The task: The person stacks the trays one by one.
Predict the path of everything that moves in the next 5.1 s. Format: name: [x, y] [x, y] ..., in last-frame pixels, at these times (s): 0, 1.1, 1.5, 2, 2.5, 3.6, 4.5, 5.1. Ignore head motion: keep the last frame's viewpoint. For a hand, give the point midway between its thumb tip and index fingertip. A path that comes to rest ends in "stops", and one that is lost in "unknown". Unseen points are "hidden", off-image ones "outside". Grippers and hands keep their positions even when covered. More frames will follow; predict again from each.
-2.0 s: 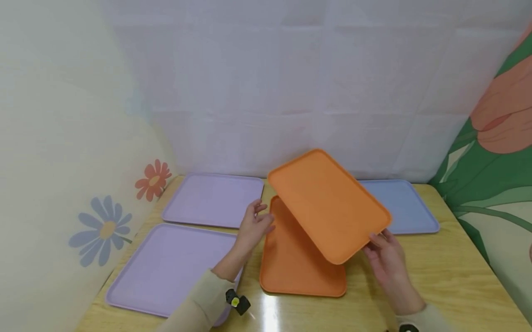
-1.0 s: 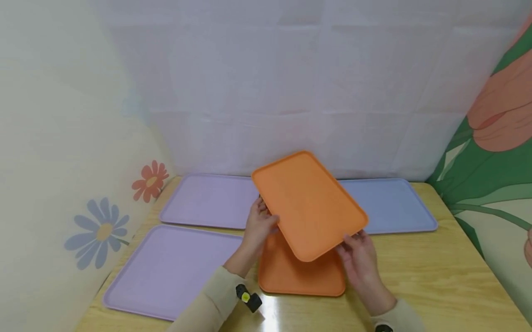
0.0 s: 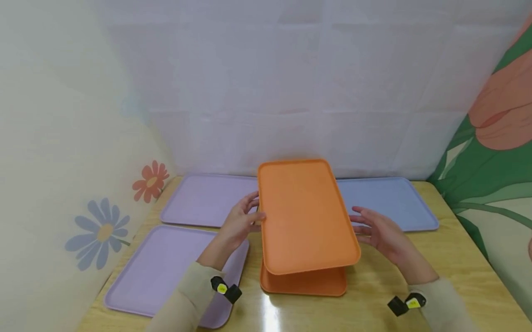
orange tray: [305, 214] [309, 230] [306, 233] [305, 236] [303, 239] stops
left hand: [247, 202] [253, 213] [251, 215] [251, 219] [250, 223] [251, 226] stops
right hand: [337, 209] [328, 212] [325, 216] [323, 220] [320, 225] [319, 228] [320, 229] [328, 225]

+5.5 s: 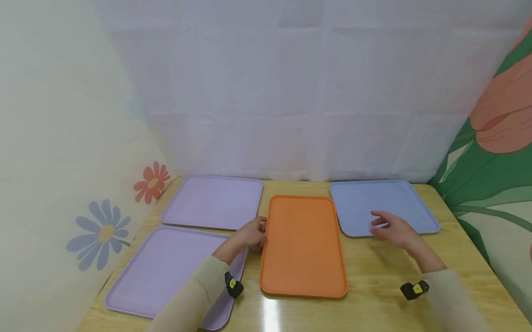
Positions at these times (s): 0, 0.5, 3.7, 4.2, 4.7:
light blue tray: [383, 207] [383, 207] [394, 210] [380, 209] [364, 209]
right hand: [352, 220] [378, 212] [421, 218] unknown

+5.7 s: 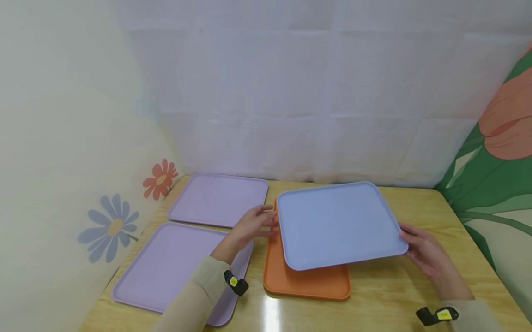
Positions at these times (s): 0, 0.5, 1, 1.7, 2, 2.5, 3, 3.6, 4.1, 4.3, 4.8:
light blue tray: [338, 226] [334, 230] [327, 220] [323, 212] [321, 214] [319, 224] [315, 240] [313, 241] stops
left hand: [257, 210] [257, 211] [252, 208] [252, 212] [252, 219] [253, 218] [258, 216] [257, 222] stops
right hand: [378, 226] [374, 225] [366, 221] [339, 221] [340, 220] [342, 224] [337, 225] [335, 224] [332, 225] stops

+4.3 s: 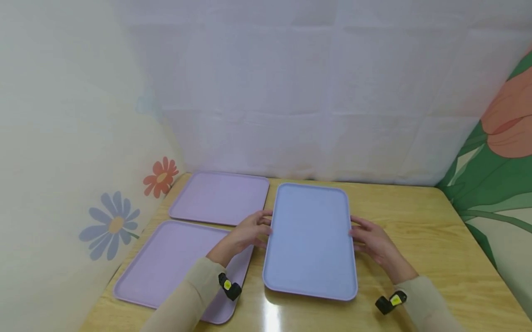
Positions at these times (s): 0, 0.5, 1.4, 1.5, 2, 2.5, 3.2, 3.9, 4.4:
left hand: [257, 220] [258, 224] [256, 223] [256, 222] [255, 224] [254, 226] [210, 219] [170, 217] [155, 220]

